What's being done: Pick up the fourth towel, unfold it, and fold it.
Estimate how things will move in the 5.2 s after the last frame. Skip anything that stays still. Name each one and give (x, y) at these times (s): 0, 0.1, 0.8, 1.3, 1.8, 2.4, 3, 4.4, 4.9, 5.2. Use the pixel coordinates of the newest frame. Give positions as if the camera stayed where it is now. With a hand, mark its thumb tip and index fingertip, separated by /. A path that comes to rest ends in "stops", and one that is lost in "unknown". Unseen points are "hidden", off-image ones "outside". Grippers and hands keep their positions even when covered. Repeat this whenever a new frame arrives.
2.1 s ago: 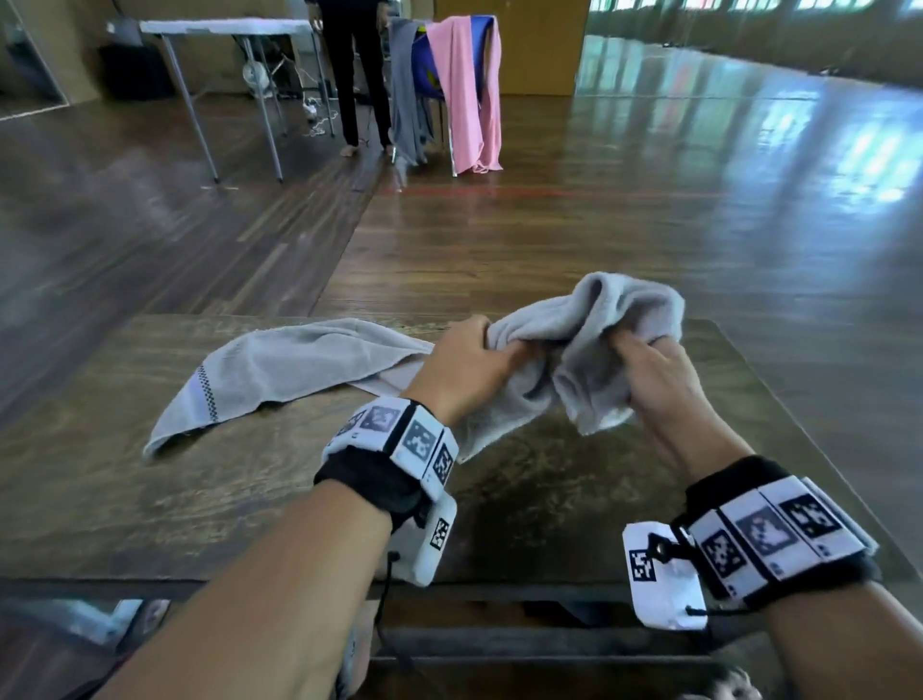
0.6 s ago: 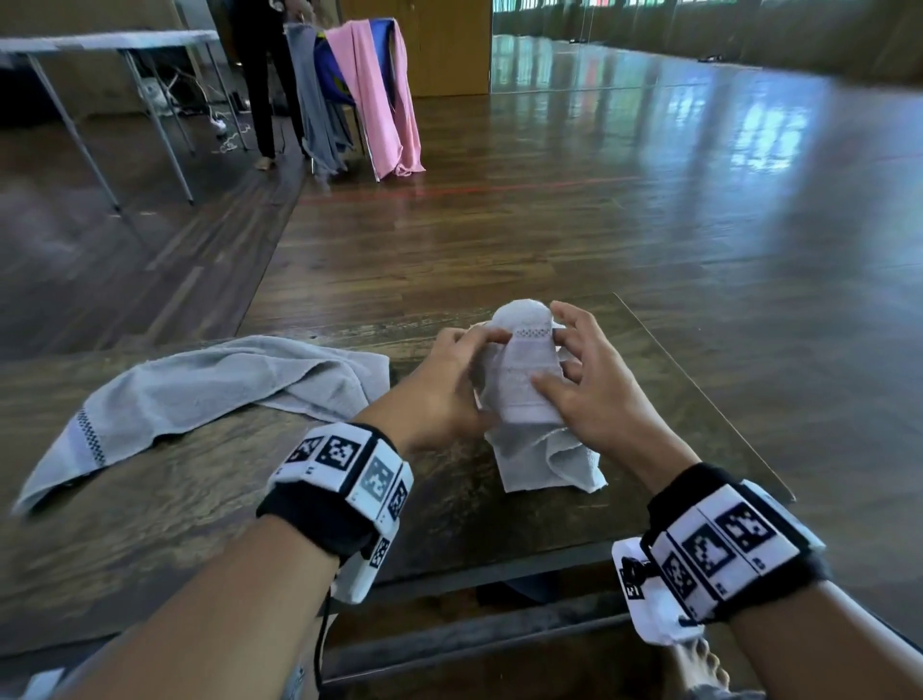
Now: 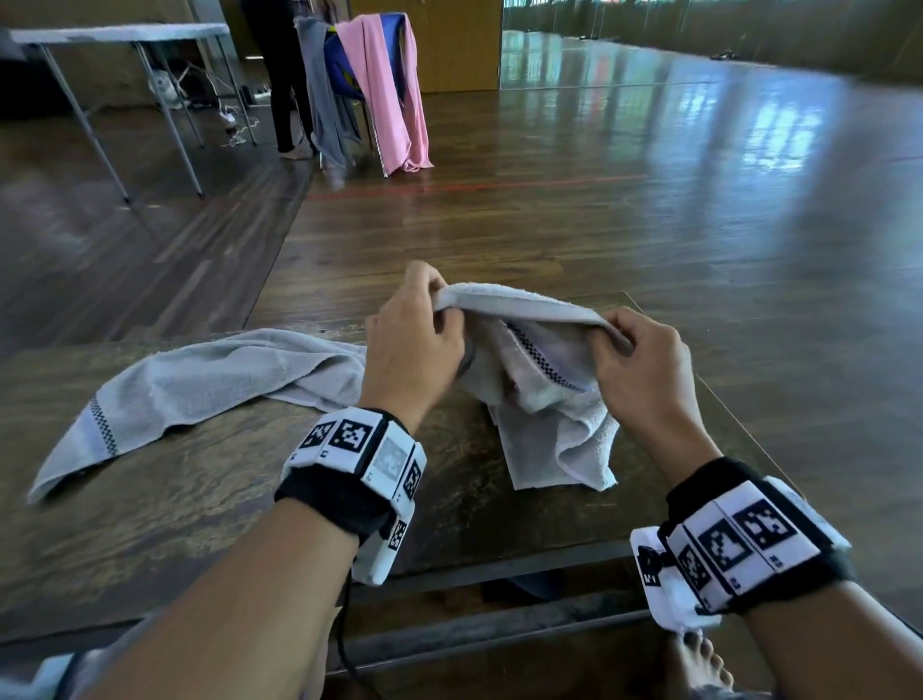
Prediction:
grey towel with checkered stripe: (539, 378) (540, 383) (531, 413) (504, 417) (496, 474) (471, 273) (476, 326) (530, 478) (521, 437) (526, 472)
left hand: (450, 303)/(450, 297) (449, 310)/(451, 297) (456, 345)/(451, 369) (430, 372)/(408, 394) (469, 439)/(450, 446) (394, 264)/(390, 263) (404, 352)/(399, 355) (431, 476)/(415, 487) (441, 401)/(424, 420) (425, 399)/(405, 415)
right hand: (598, 331)/(584, 346) (591, 326)/(605, 365) (580, 401)/(590, 427) (599, 348)/(605, 381) (513, 417)/(547, 432) (561, 252)/(544, 249) (580, 345)/(572, 352) (623, 474)/(645, 502) (601, 411)/(634, 431) (607, 386)/(645, 401)

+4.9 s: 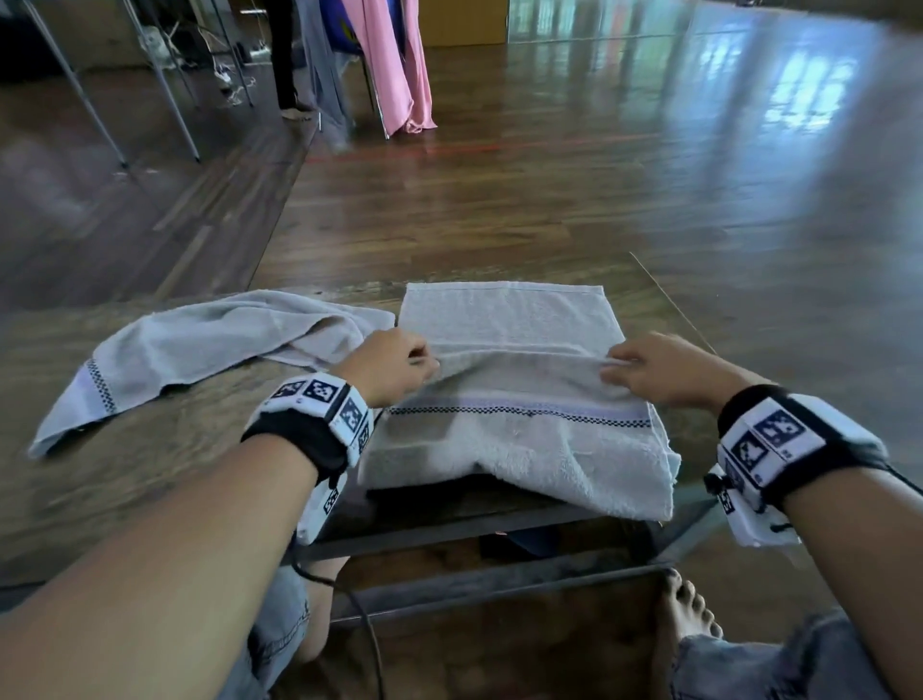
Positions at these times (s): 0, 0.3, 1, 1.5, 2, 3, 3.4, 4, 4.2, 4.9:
grey towel with checkered stripe: (516, 397) (521, 431) (520, 419) (543, 418) (537, 416) (540, 415) (541, 417) (542, 422) (542, 422) (540, 408)
left hand: (436, 361)/(419, 379) (420, 358)/(399, 374) (490, 332)/(491, 313) (551, 335)/(523, 315) (565, 333)/(556, 328) (541, 278)/(531, 285) (540, 283)/(529, 292) (551, 299)/(531, 323) (553, 320)/(541, 341) (453, 316)/(444, 336)
right hand: (600, 371)/(632, 390) (606, 345)/(645, 360) (586, 341)/(587, 351) (567, 310)/(551, 293) (574, 281)/(579, 260) (549, 302)/(545, 290) (547, 307)/(546, 302) (542, 299)/(548, 311) (546, 299)/(548, 304) (679, 289)/(683, 304)

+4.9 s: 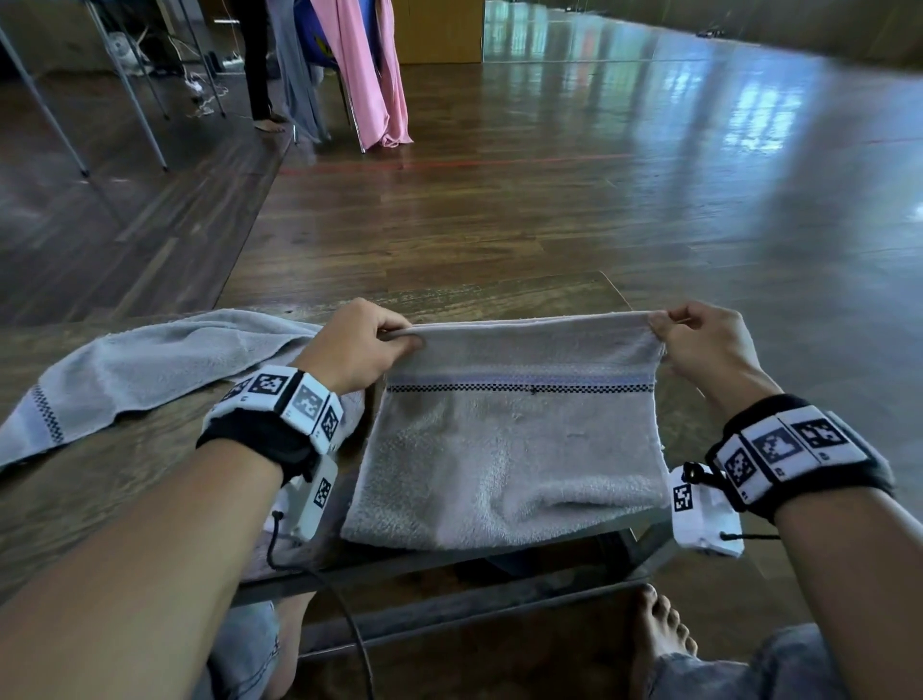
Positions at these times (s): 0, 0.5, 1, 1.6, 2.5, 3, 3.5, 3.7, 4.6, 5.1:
grey towel with checkered stripe: (513, 430) (515, 430) (519, 351) (503, 351) (513, 402) (511, 405) (510, 297) (505, 356) (511, 362) (502, 380)
left hand: (425, 339)/(416, 359) (419, 340)/(400, 319) (402, 250)/(385, 249) (405, 379)/(383, 374) (407, 350)/(397, 357) (404, 362)/(400, 355) (386, 316)/(386, 303) (378, 385)/(379, 379) (404, 371)/(398, 367) (438, 423)/(445, 417)
right hand: (646, 311)/(651, 325) (648, 313)/(654, 329) (652, 256)/(654, 265) (634, 364)/(634, 374) (610, 348)/(621, 355) (604, 361)/(611, 364) (643, 313)/(650, 308) (628, 390)/(634, 383) (628, 380)/(641, 382) (557, 414)/(566, 416)

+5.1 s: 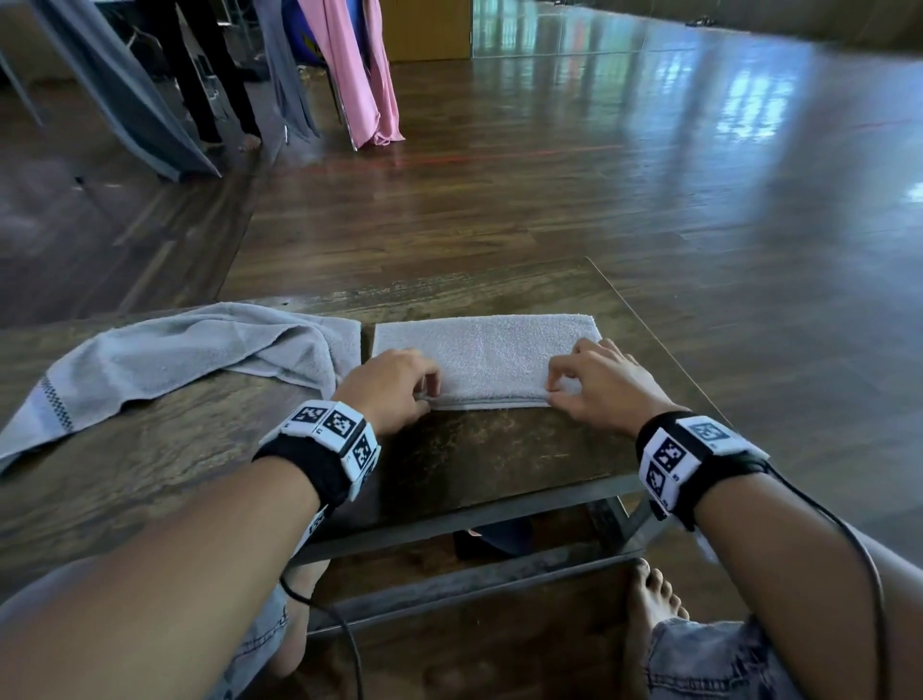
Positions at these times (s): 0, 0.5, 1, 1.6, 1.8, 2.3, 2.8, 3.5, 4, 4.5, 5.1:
grey towel with checkered stripe: (490, 359) (479, 416) (479, 428) (479, 428) (479, 428) (473, 424) (513, 404) (507, 394) (504, 376) (514, 431) (528, 405)
left hand: (430, 401)/(436, 396) (430, 469)/(410, 460) (459, 412)/(454, 374) (457, 440)/(431, 375) (441, 467)/(415, 378) (453, 459)/(397, 378) (508, 503)/(439, 425) (467, 487)/(473, 435) (470, 477)/(468, 428) (461, 410)/(446, 441) (468, 350)/(458, 380)
right hand: (543, 390)/(552, 391) (543, 438)/(563, 455) (467, 426)/(462, 379) (485, 425)/(525, 373) (494, 430)/(547, 373) (481, 434)/(499, 398) (529, 458)/(526, 417) (563, 513)/(517, 417) (549, 408)/(559, 419) (545, 385)/(564, 417) (555, 349)/(568, 357)

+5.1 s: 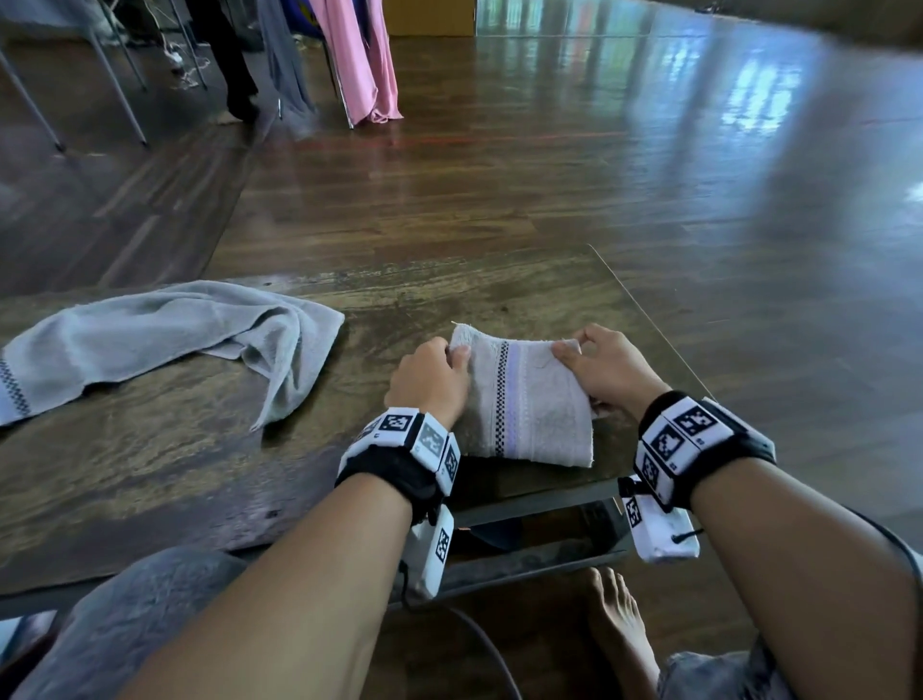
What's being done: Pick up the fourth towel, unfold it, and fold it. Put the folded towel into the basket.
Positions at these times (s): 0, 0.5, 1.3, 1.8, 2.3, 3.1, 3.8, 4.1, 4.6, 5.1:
grey towel with checkered stripe: (524, 400) (510, 409) (440, 410) (441, 409) (470, 435) (470, 435) (470, 435) (470, 435) (468, 440) (403, 422)
left hand: (462, 339)/(450, 371) (464, 353)/(440, 339) (512, 430)/(514, 398) (527, 448)/(529, 403) (476, 423)/(461, 369) (464, 412)/(457, 365) (426, 405)/(402, 351) (405, 399)/(394, 369) (444, 401)/(402, 389) (404, 366)/(395, 358)
right hand: (554, 341)/(567, 350) (560, 369)/(577, 396) (520, 425)/(530, 437) (533, 400)/(536, 434) (495, 387)/(498, 372) (477, 418)/(514, 371) (501, 420)/(539, 373) (500, 421)/(536, 372) (501, 420)/(536, 367) (490, 343)/(552, 323)

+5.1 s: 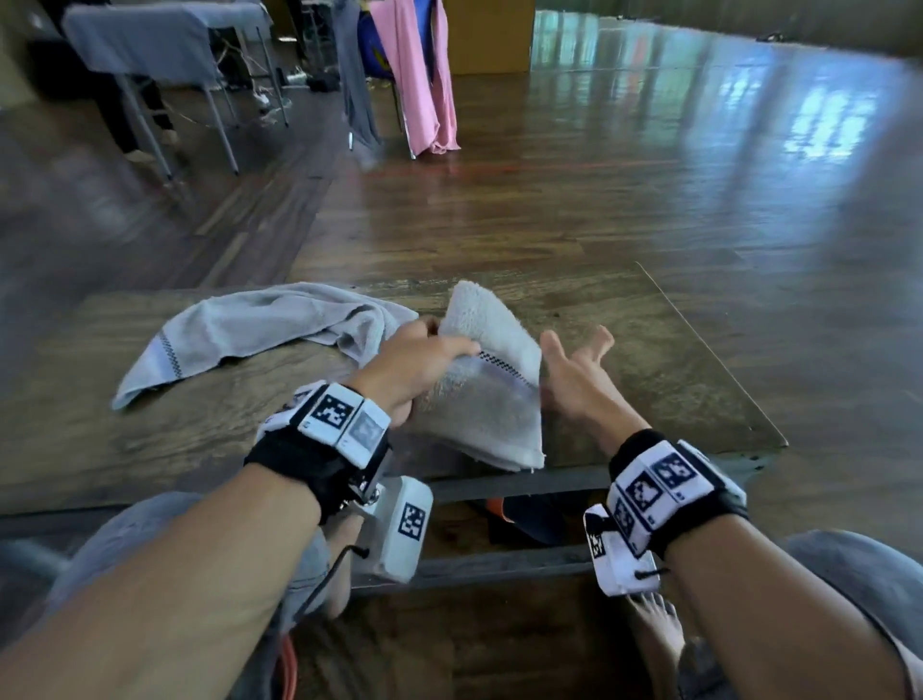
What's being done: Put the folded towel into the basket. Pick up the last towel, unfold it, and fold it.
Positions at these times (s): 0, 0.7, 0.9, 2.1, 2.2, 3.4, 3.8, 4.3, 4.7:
grey towel with checkered stripe: (485, 378) outside outside (158, 684) (150, 689) hidden hidden hidden hidden
grey towel with checkered stripe: (263, 319) (263, 319) (263, 319) (263, 319) (263, 319) (277, 311) (291, 307) (430, 281) (485, 368)
left hand: (480, 345)/(471, 341) outside outside outside/(144, 693) outside/(126, 693) (195, 373)/(194, 385) (187, 347)/(188, 361) (412, 198)/(424, 198) (493, 304)/(484, 255)
right hand: (549, 333)/(601, 322) outside outside outside/(218, 680) outside/(219, 680) (278, 350)/(288, 354) (272, 348)/(281, 350) (445, 268)/(442, 285) (497, 268)/(505, 292)

